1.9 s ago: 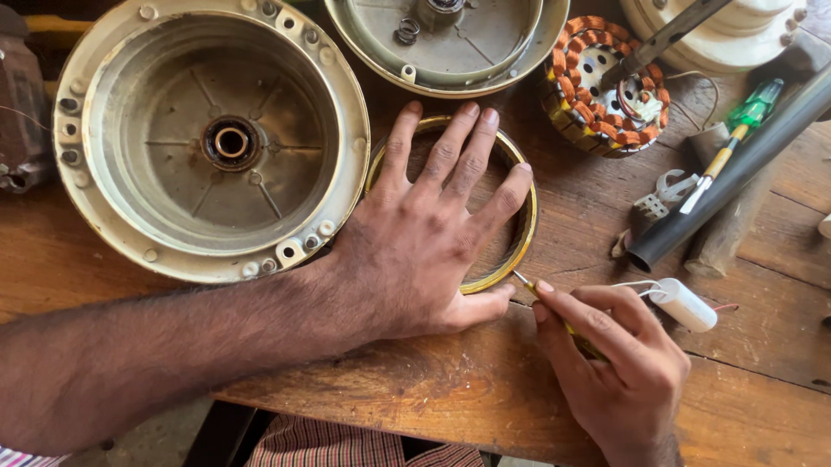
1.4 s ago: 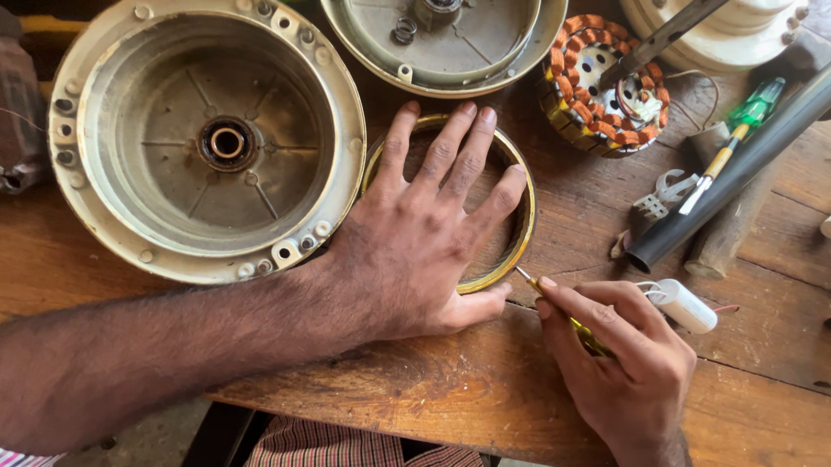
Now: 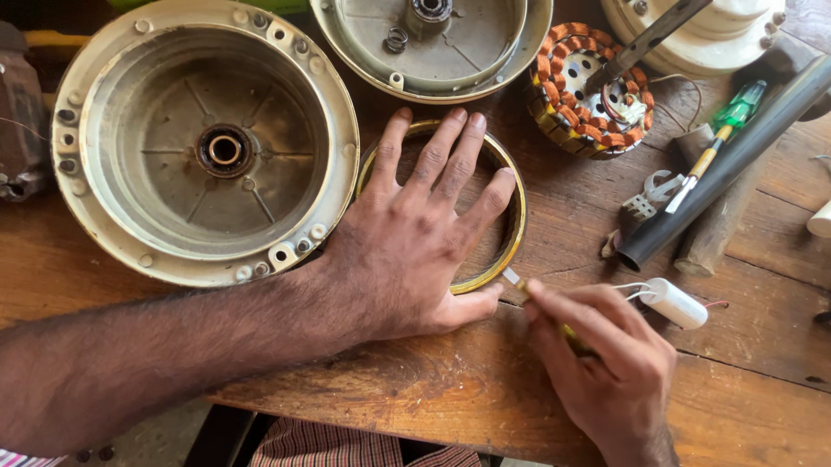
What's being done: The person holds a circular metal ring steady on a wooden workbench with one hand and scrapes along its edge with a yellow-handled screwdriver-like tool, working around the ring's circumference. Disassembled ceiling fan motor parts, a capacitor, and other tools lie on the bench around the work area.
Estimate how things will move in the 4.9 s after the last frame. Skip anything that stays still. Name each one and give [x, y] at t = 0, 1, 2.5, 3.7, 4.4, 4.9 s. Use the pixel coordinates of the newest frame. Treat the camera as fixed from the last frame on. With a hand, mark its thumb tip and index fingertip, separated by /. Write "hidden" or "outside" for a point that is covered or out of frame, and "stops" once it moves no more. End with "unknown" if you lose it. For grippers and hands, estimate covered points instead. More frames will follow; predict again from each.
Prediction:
yellow-handled screwdriver: [558, 322] [567, 310] [551, 328] [560, 305] [571, 292] [562, 296]
left hand: [499, 297]/[500, 167] [500, 294]/[501, 168] [495, 296]/[504, 171] [475, 297]/[487, 163] [479, 298]/[496, 170] [485, 300]/[502, 171]
right hand: [535, 310]/[539, 279] [540, 304]/[546, 274] [533, 312]/[541, 284] [541, 298]/[573, 284] [554, 292]/[577, 274] [545, 301]/[569, 277]

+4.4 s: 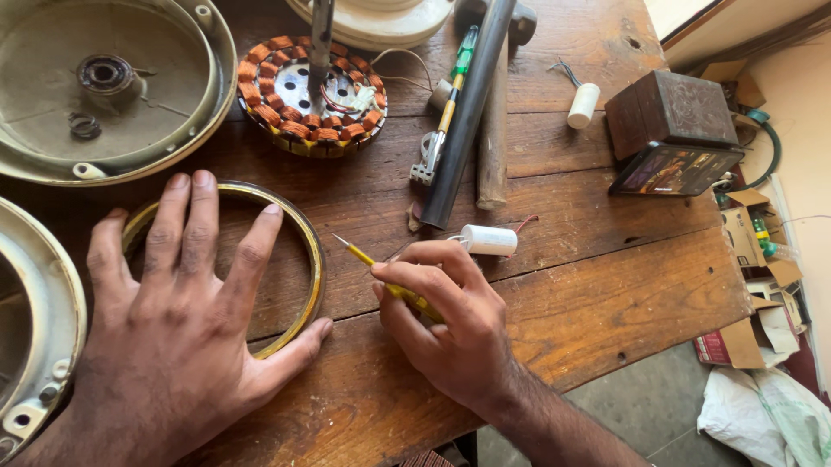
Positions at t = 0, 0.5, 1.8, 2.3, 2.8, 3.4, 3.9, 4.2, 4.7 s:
yellow-handled screwdriver: [391, 282] [385, 289] [401, 283] [403, 278] [414, 283] [427, 303] [413, 294] [413, 285] [385, 267]
right hand: [381, 288]/[383, 265] [377, 300]/[378, 271] [391, 290]/[404, 273] [388, 285]/[396, 264] [401, 286]/[411, 261] [434, 319]/[439, 294] [413, 302]/[411, 280] [396, 288]/[400, 256] [353, 261]/[366, 237]

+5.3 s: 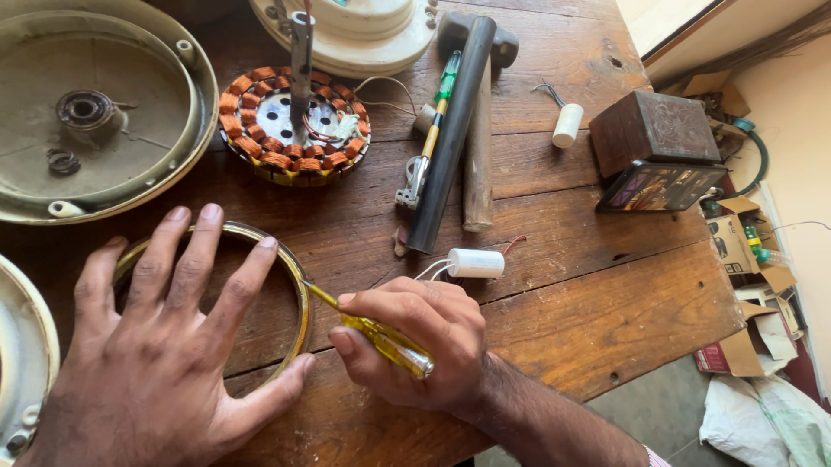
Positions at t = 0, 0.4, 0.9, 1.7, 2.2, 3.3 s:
right hand: [339, 331]/[353, 299] [337, 328]/[354, 297] [336, 328]/[352, 297] [337, 327]/[353, 300] [336, 329]/[353, 298] [353, 308]/[350, 271]

